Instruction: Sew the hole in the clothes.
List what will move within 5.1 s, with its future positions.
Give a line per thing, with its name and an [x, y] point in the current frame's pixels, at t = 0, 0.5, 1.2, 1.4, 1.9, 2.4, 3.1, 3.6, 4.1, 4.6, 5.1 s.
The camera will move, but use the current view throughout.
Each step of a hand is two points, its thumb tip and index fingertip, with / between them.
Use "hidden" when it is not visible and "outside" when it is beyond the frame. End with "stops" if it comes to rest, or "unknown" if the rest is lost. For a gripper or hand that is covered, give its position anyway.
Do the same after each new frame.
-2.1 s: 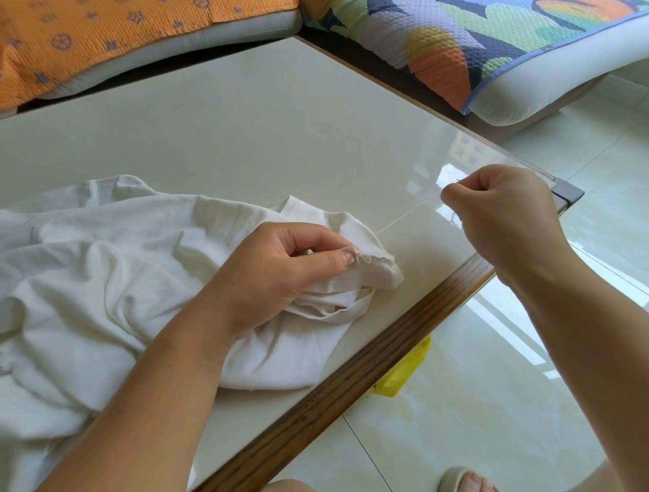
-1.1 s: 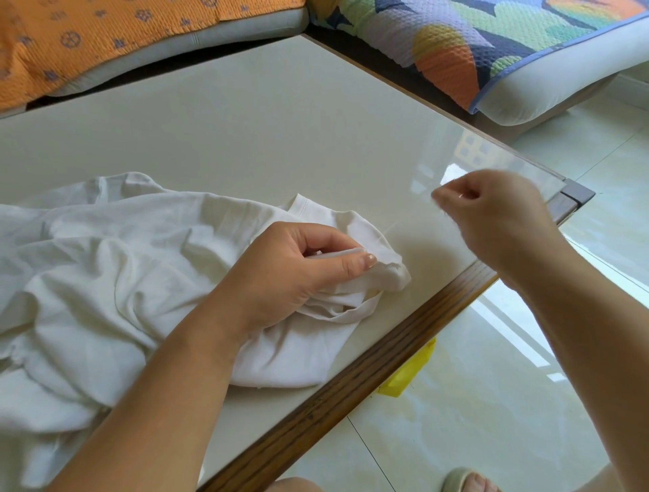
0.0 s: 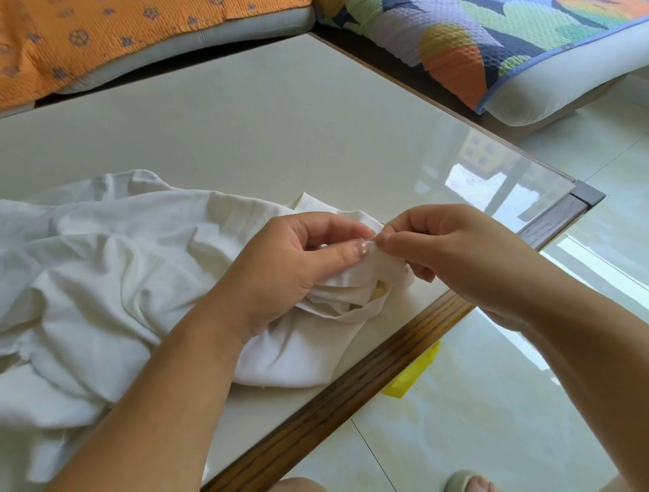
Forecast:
sewing needle with white thread: [393, 214] [393, 218] [417, 179] [404, 185] [391, 226] [384, 250] [378, 248] [378, 252] [373, 245] [370, 253] [366, 247]
left hand: [361, 248]/[374, 240] [367, 250]/[372, 248] [365, 252]/[372, 248] [365, 255]/[373, 250] [362, 254]/[365, 252] stops
right hand: [377, 233]/[377, 255] [384, 225]/[385, 247] [417, 203]/[419, 187] [401, 202]/[396, 206] [398, 228]/[383, 233] [400, 248]/[386, 255] [400, 249]/[387, 257] [395, 252]/[384, 258] [382, 245]/[378, 257] [368, 257]/[371, 253] [358, 272]/[364, 252]

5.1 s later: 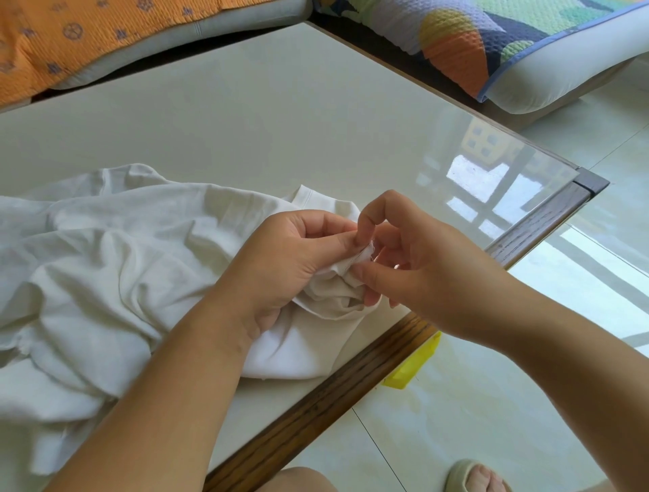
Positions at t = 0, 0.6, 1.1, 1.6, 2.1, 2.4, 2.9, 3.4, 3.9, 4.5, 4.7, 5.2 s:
sewing needle with white thread: [364, 237] [359, 230] [375, 189] [477, 115] [379, 189] [375, 204] [433, 168] [374, 210] [431, 163] [411, 141] [449, 147] [381, 201]
left hand: [367, 237]/[368, 245] [351, 230]/[361, 231] [357, 225]/[372, 224] [363, 244]/[375, 239] [363, 243]/[375, 238] [363, 245]/[378, 242] [363, 248]/[374, 245] [364, 249]/[376, 245] [367, 249]/[377, 243] [362, 244]/[371, 243] stops
right hand: [356, 262]/[362, 242] [355, 237]/[360, 236] [363, 202]/[364, 212] [469, 128]/[459, 130] [400, 206]/[365, 225] [375, 234]/[374, 243] [427, 180]/[415, 190] [376, 234]/[365, 241] [425, 174]/[413, 181] [415, 158]/[399, 158] [454, 160]/[417, 155] [375, 220]/[380, 231]

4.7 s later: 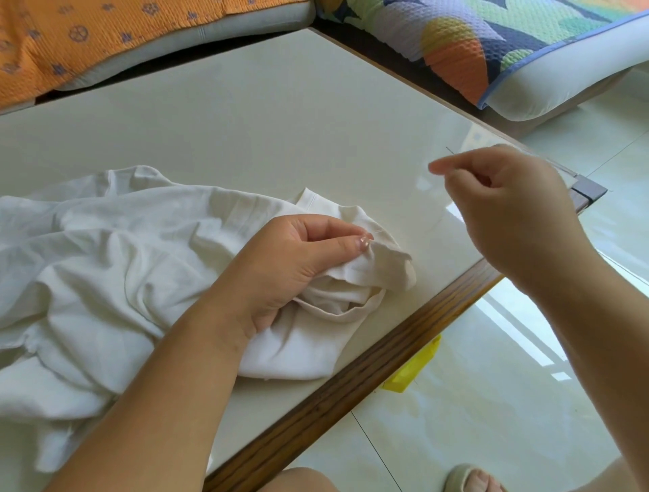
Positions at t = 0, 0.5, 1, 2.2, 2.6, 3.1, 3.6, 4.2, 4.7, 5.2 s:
sewing needle with white thread: [451, 153] [384, 206] [394, 207] [366, 237] [371, 240] [370, 239] [368, 234] [367, 215] [376, 213] [467, 136]
left hand: [367, 247]/[374, 244] [365, 246]/[376, 241] [359, 240]/[367, 238] [348, 234]/[357, 236] [345, 235]/[355, 236] [347, 232]/[356, 233] [351, 230]/[360, 223] [362, 235]/[367, 225] [374, 245]/[382, 237] [380, 256]/[385, 245]
right hand: [456, 166]/[419, 161] [378, 224]/[383, 234] [387, 226]/[395, 240] [386, 255]/[366, 250] [388, 254]/[363, 248] [389, 254]/[362, 247] [388, 252]/[360, 241] [380, 237]/[375, 238] [375, 220]/[375, 229] [449, 151]/[442, 152]

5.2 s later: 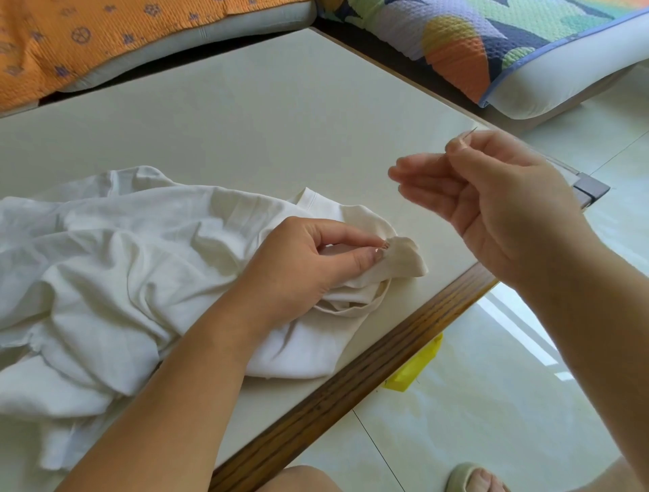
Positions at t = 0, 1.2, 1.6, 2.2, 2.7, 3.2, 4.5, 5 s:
sewing needle with white thread: [467, 135] [390, 207] [397, 200] [427, 145] [391, 186] [387, 206] [373, 242] [376, 234]
left hand: [381, 255]/[386, 245] [375, 262]/[384, 253] [374, 259]/[383, 251] [375, 254]/[382, 248] [362, 243]/[370, 242] [356, 247]/[364, 240] [352, 238]/[362, 238] [361, 236]/[367, 238]
right hand: [450, 150]/[442, 152] [399, 253]/[385, 248] [394, 224]/[395, 227] [431, 167]/[399, 169] [397, 231]/[373, 212] [409, 224]/[390, 219] [395, 247]/[379, 250] [376, 233]/[369, 241]

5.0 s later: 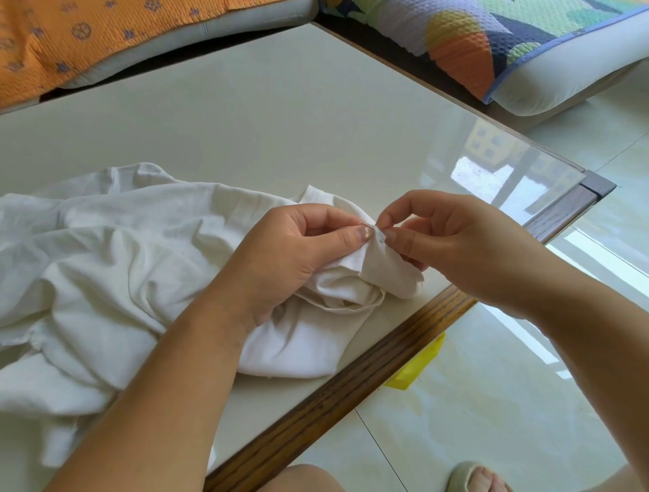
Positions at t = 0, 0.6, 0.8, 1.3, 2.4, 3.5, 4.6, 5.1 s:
sewing needle with white thread: [379, 232] [441, 161] [464, 136] [465, 126] [391, 193] [388, 193] [451, 122] [367, 221]
left hand: [364, 234]/[370, 236] [374, 241]/[375, 241] [378, 244]/[385, 237] [376, 251]/[383, 245] [373, 249]/[382, 245] [371, 246]/[377, 241] [349, 228]/[358, 224] [349, 223]/[356, 222]
right hand: [379, 231]/[372, 239] [402, 183]/[400, 191] [444, 147]/[440, 150] [460, 143]/[458, 131] [398, 222]/[371, 220] [389, 214]/[375, 226] [453, 164]/[411, 160] [385, 236]/[376, 242]

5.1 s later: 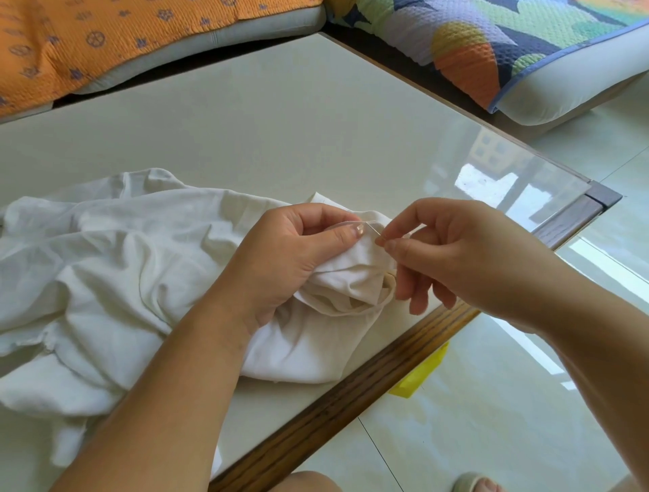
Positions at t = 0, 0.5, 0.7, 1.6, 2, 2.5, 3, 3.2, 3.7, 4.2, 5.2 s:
sewing needle with white thread: [374, 229] [378, 234] [377, 234] [395, 207] [463, 146] [465, 139] [391, 207] [394, 220] [402, 203] [396, 221] [458, 155]
left hand: [356, 230]/[363, 230] [354, 230]/[361, 230] [357, 232]/[364, 231] [375, 251]/[386, 241] [382, 252]/[387, 243] [380, 263]/[386, 254] [378, 261]/[390, 253] [378, 263]/[388, 254] [381, 263]/[388, 254] [378, 259]/[385, 251] [383, 262]/[388, 256]
right hand: [391, 244]/[382, 250] [400, 248]/[376, 245] [395, 248]/[373, 246] [395, 213]/[391, 221] [450, 155]/[436, 155] [459, 144]/[452, 142] [402, 229]/[383, 249] [392, 246]/[391, 255] [404, 213]/[394, 234] [390, 236]/[395, 253] [441, 161]/[436, 178]

